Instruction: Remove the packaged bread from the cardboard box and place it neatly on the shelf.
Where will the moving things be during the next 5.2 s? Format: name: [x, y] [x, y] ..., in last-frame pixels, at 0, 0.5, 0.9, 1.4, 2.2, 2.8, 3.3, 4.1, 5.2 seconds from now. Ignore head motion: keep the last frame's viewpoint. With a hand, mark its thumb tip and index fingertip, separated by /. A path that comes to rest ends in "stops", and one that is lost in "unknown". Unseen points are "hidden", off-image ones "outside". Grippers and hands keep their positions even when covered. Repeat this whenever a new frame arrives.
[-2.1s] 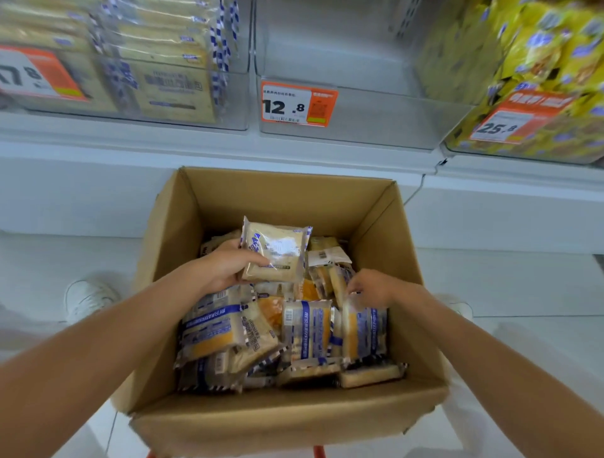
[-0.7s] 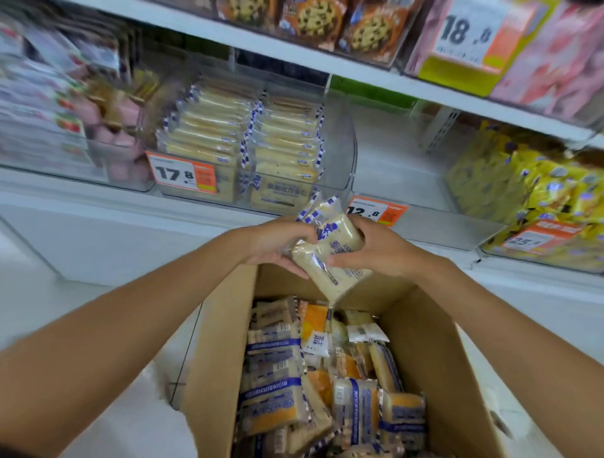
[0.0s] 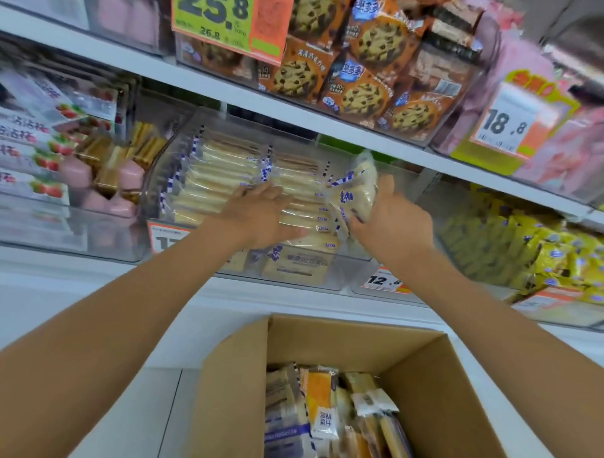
packaged toast bread: [357, 192] [332, 175] [336, 163] hidden hidden [331, 196] stops
packaged toast bread: hidden hidden hidden hidden hidden [287, 449] [287, 449] [354, 394] [282, 352]
left hand: [305, 230]/[294, 192] [306, 222]/[296, 182] [305, 221]/[298, 183] [307, 221]/[298, 183] [307, 222]/[298, 184] [317, 316]/[315, 314] [301, 383]/[300, 372] [334, 412]/[335, 389] [270, 363]/[265, 347]
right hand: [354, 212]/[382, 193] [323, 169]/[347, 153] [329, 165]/[349, 154] [311, 166]/[338, 151] [304, 175]/[323, 168] [362, 307]/[352, 303] [304, 425]/[306, 427] [368, 394]/[366, 365] [320, 381]/[314, 376]

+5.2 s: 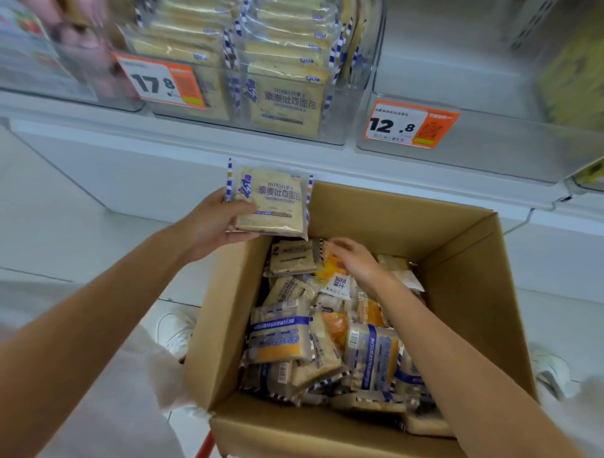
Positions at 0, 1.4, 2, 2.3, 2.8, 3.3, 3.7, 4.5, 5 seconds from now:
packaged toast bread: [271, 201] [251, 106] hidden hidden hidden hidden hidden hidden hidden
packaged toast bread: [296, 257] [304, 141] outside [366, 34] [360, 71] [343, 110] [347, 91] stops
packaged toast bread: [280, 335] hidden hidden hidden hidden hidden hidden [281, 337] [352, 284]
left hand: [258, 209]/[260, 199] [282, 165]/[283, 108] [302, 56]/[310, 25] [299, 53]/[303, 19] [299, 53]/[300, 20] [298, 58]/[299, 21] [292, 52]/[284, 20] [306, 317]/[305, 306] [340, 243]/[342, 261]
right hand: [328, 243]/[327, 241] [273, 161]/[306, 37] [338, 2]/outside [346, 38]/outside [342, 23]/outside [297, 33]/[339, 2] [319, 12]/[327, 6] [401, 303]/[392, 299] [377, 277]/[370, 262]

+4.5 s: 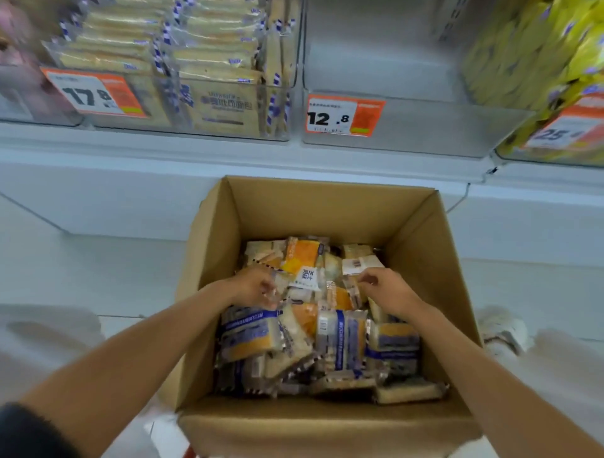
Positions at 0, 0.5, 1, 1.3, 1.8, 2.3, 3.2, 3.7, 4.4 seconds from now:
packaged toast bread: [250, 332] [309, 270] [286, 226] [272, 230] [288, 200] hidden hidden hidden hidden
packaged toast bread: [292, 342] [292, 342] [292, 342] [282, 338] [307, 225] [178, 70] outside outside outside
left hand: [274, 311]/[272, 300] [296, 234]/[300, 252] [281, 225]/[283, 224] [266, 229]/[268, 223] [307, 205]/[304, 208] [152, 46]/[150, 87] outside outside outside
right hand: [362, 284]/[354, 282] [333, 261]/[325, 248] [327, 250]/[333, 242] [279, 330]/[296, 336] [310, 202]/[319, 179] [165, 74]/[219, 57] outside outside outside

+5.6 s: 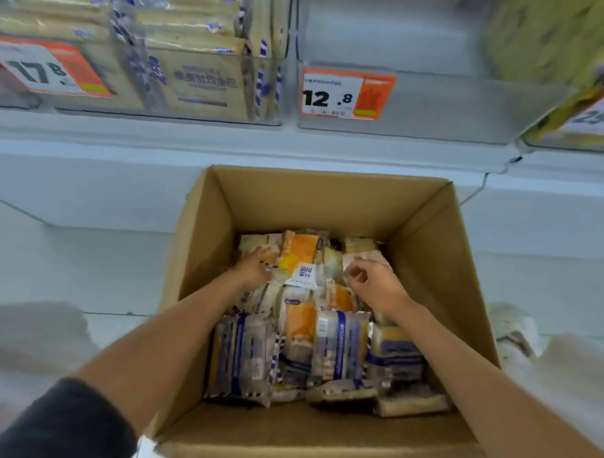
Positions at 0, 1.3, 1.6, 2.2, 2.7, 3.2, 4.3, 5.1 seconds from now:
packaged toast bread: [261, 295] [268, 265] [285, 237] [232, 229] [130, 185] hidden hidden hidden
packaged toast bread: [340, 347] [339, 291] [309, 265] [278, 226] [155, 176] outside outside outside
left hand: [273, 279]/[262, 252] [276, 251]/[276, 253] [307, 228]/[316, 235] [239, 179]/[278, 210] [159, 142]/[208, 161] outside outside [268, 247]/[266, 238]
right hand: [348, 279]/[344, 278] [345, 282]/[357, 277] [314, 222]/[294, 234] [288, 210]/[288, 171] [185, 172]/[192, 100] outside outside [319, 265]/[315, 257]

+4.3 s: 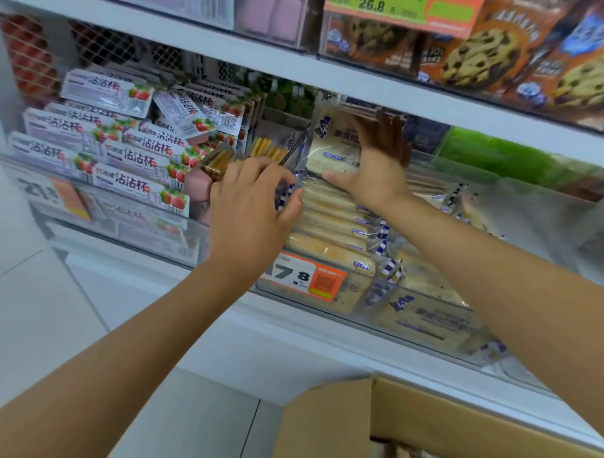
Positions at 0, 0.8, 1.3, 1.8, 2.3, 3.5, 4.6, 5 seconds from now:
packaged toast bread: hidden hidden hidden outside outside outside outside [457, 250]
left hand: [295, 190]/[289, 183] outside outside outside outside outside outside/[496, 457] [402, 232]/[342, 222]
right hand: [321, 174]/[351, 111] outside outside outside outside outside outside [408, 220]/[418, 215]

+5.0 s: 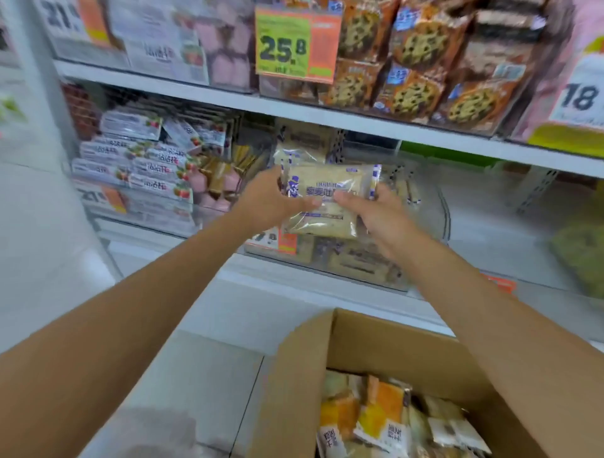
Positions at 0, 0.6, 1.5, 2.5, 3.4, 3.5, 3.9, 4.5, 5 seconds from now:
packaged toast bread: [327, 199] [292, 152] [293, 156] hidden hidden hidden hidden [305, 180] [305, 180]
packaged toast bread: outside outside outside outside [433, 419] [424, 415] [364, 422] [370, 389] [378, 367]
packaged toast bread: outside outside outside outside outside outside outside [426, 420] [418, 397]
left hand: [324, 200]/[285, 196] [279, 168]/[265, 136] [273, 181]/[259, 137] [363, 423]/[361, 408] [426, 453]/[410, 433] [415, 417]/[400, 411] [358, 405]/[353, 404] [407, 414]/[394, 402] [409, 386]/[407, 373]
right hand: [329, 192]/[344, 190] [306, 161]/[315, 163] [306, 179]/[334, 130] outside [458, 445]/[457, 428] outside/[444, 445] outside [431, 399]/[417, 386] [413, 383]/[413, 352]

